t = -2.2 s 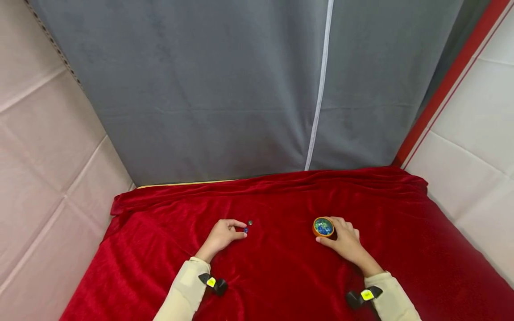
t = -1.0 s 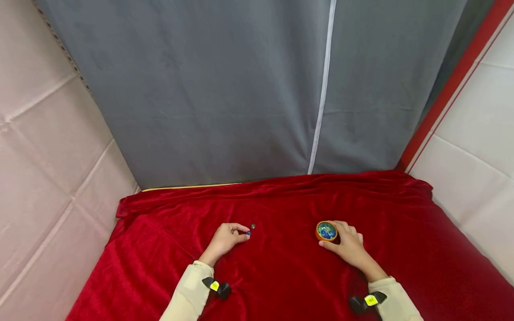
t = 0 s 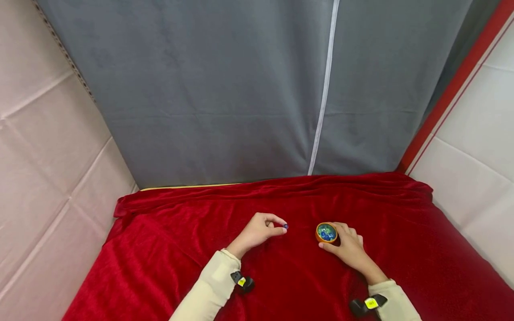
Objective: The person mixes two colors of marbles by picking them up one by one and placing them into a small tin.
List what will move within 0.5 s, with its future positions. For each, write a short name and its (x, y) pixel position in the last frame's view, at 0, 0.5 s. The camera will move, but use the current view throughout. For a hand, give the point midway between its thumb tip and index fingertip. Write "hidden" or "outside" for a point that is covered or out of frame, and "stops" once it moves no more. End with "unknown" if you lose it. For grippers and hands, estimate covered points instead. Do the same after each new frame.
blue glass marble: (285, 226) (315, 230)
left hand: (287, 231) (316, 234)

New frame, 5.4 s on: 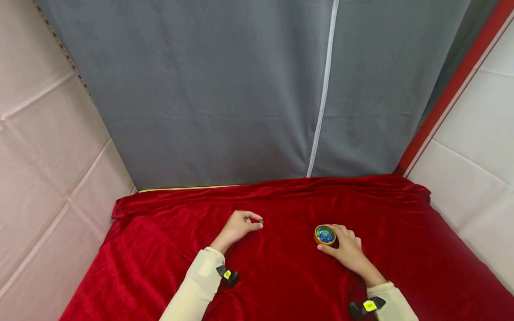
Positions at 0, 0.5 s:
dark green glass marble: (261, 222) (282, 220)
left hand: (262, 226) (284, 224)

